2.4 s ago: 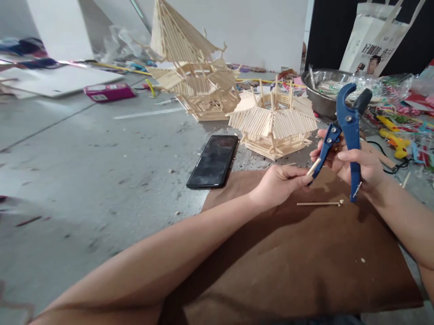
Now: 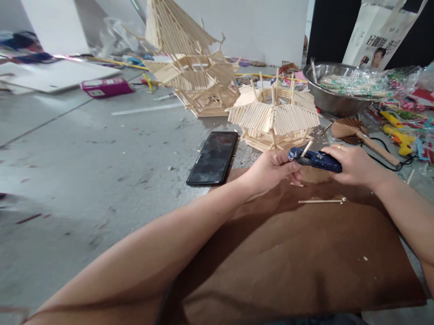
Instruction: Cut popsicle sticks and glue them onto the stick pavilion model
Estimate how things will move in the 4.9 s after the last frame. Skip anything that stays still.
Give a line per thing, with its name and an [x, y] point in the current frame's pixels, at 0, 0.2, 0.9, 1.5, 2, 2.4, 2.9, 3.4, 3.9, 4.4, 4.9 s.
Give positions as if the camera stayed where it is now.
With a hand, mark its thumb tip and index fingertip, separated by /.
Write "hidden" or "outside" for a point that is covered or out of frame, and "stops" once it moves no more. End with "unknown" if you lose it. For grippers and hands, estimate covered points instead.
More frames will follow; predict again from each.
blue pipe cutter: [321, 160] [320, 161] [318, 162] [318, 164] [315, 165] [318, 172] stops
wooden stick: [306, 151] [305, 150] [304, 149] [301, 150] [298, 151] [299, 159] stops
left hand: [306, 167]/[299, 174] [306, 168]/[299, 175] [304, 167]/[299, 176] [299, 166]/[298, 176] [294, 165]/[294, 172] [299, 171]/[295, 180] [297, 171]/[294, 180] [298, 170]/[294, 179] [299, 169]/[295, 178] [300, 170]/[295, 178] [298, 166]/[297, 170]
right hand: [332, 169]/[320, 157] [330, 170]/[320, 160] [327, 172]/[323, 166] [324, 175]/[320, 168] [320, 177]/[320, 173] [317, 183]/[319, 184] [316, 183]/[315, 183] [317, 182]/[317, 184] [321, 185]/[327, 186] [322, 186]/[329, 187] [323, 186]/[321, 187]

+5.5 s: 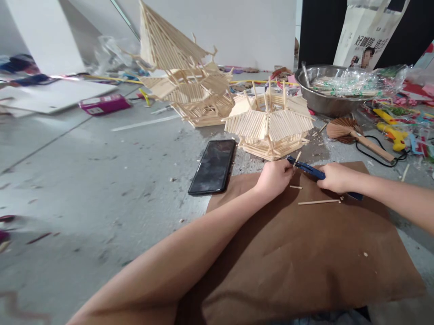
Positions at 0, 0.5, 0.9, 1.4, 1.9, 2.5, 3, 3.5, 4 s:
right hand: [320, 184]/[321, 186] [325, 184]/[319, 172] [326, 180]/[320, 166] [324, 182]/[319, 167] [324, 181]/[319, 166] [324, 182]/[320, 165] [324, 181]/[320, 167] [322, 184]/[322, 176] [324, 186]/[317, 183]

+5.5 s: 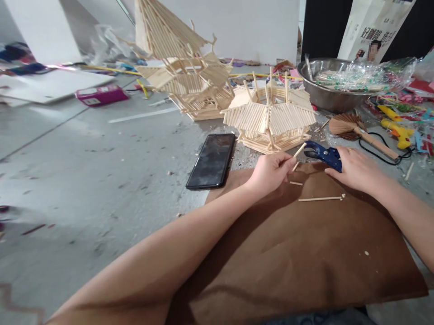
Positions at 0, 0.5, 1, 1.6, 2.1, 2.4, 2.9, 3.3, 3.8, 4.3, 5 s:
wooden stick: [299, 152] [311, 171] [311, 176] [310, 178] [310, 180] [307, 170] [294, 165] [294, 170] [296, 183] stops
short wooden stick piece: [296, 166] [296, 166] [296, 166] [296, 166] [296, 166] [296, 166] [296, 166] [296, 166] [296, 165] [300, 170] [297, 180]
short wooden stick piece: hidden hidden hidden hidden [328, 164] [316, 173] stops
left hand: [295, 161]/[293, 172] [303, 177]/[299, 187] [306, 180]/[298, 193] [309, 181]/[300, 196] [310, 182]/[305, 193] [304, 175]/[306, 178] [291, 169]/[286, 179] [292, 174]/[292, 177] [293, 172]/[292, 174] [292, 172]/[294, 174] [287, 173]/[291, 176]
right hand: [327, 169]/[334, 153] [317, 174]/[310, 163] [316, 178]/[317, 177] [316, 176]/[320, 183] [326, 166]/[332, 179] [318, 175]/[319, 177] [318, 175]/[320, 175] [323, 171]/[324, 171] [322, 172]/[323, 173] [319, 174]/[320, 175] [321, 170]/[321, 174]

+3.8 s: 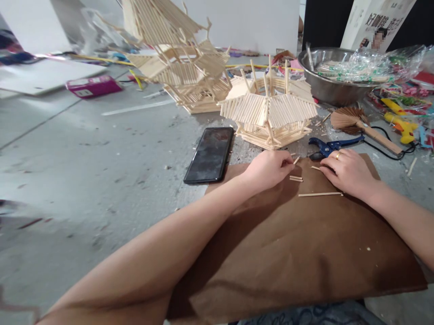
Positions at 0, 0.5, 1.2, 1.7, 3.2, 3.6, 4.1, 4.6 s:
short wooden stick piece: [296, 160] [300, 165] [297, 175] [297, 175] hidden hidden hidden hidden
medium wooden stick: hidden hidden hidden [286, 156] [318, 168] [329, 156] [318, 159] [312, 174]
left hand: [292, 167]/[291, 168] [292, 167]/[294, 169] [287, 168]/[291, 171] [274, 157]/[276, 160] [306, 175]/[304, 180] [300, 173]/[299, 173] [297, 177]/[295, 180] [295, 177]/[295, 180]
right hand: [322, 167]/[323, 168] [319, 169]/[321, 170] [321, 165]/[322, 169] [321, 167]/[323, 168] [316, 173]/[310, 175] [327, 158]/[325, 162] [320, 167]/[320, 170] [313, 179]/[316, 185]

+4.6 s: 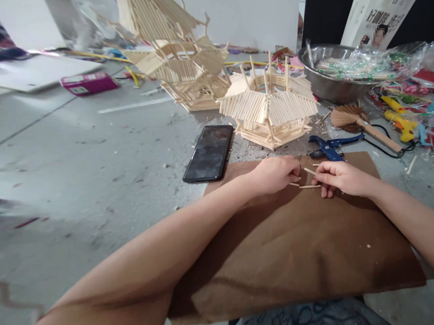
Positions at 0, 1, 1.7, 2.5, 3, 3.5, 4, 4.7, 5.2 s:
blue pipe cutter: [329, 146] [329, 146] [329, 146] [329, 146] [329, 146] [332, 148] [332, 146] [356, 144] [372, 112]
short wooden stick piece: hidden [306, 165] [311, 173] [311, 175] [310, 176] hidden hidden hidden hidden
medium wooden stick: [312, 172] [312, 168] [312, 175] [311, 177] [311, 177] [307, 149] [302, 143] [305, 146] [316, 159]
long wooden stick: [316, 186] [334, 189] stops
left hand: [295, 175]/[295, 178] [307, 168]/[311, 168] [310, 180]/[314, 183] [313, 181]/[311, 187] [313, 183]/[309, 191] [304, 159]/[301, 167] [299, 154]/[297, 160] [301, 156]/[300, 160] [314, 170]/[311, 175]
right hand: [313, 177]/[316, 183] [320, 168]/[314, 169] [318, 174]/[312, 173] [319, 175]/[310, 174] [320, 176]/[309, 174] [332, 165]/[345, 153] [336, 156]/[344, 157] [358, 151]/[366, 155] [377, 134]/[368, 144]

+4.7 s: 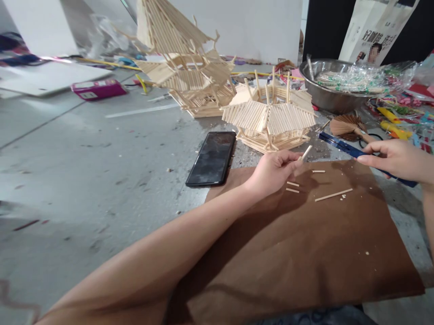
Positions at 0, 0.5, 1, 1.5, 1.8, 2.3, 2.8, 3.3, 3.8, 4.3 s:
blue pipe cutter: [354, 153] [367, 124] [363, 138] [329, 156] [322, 162] [319, 167] stops
medium wooden stick: [306, 153] [316, 166] [330, 186] [302, 147] [304, 149] [308, 153] stops
left hand: [302, 163]/[300, 166] [314, 177]/[311, 182] [323, 192]/[319, 200] [298, 156]/[297, 164] [296, 158]/[298, 162] [293, 162]/[294, 171] [292, 162]/[295, 170] [293, 164]/[295, 170] [294, 165]/[294, 173] [296, 165]/[297, 171]
right hand: [356, 159]/[363, 163] [372, 144]/[364, 152] [360, 154]/[324, 149] [326, 172]/[328, 151] [324, 176]/[325, 157] [321, 180]/[323, 163] [322, 181]/[322, 163] [325, 181]/[323, 165] stops

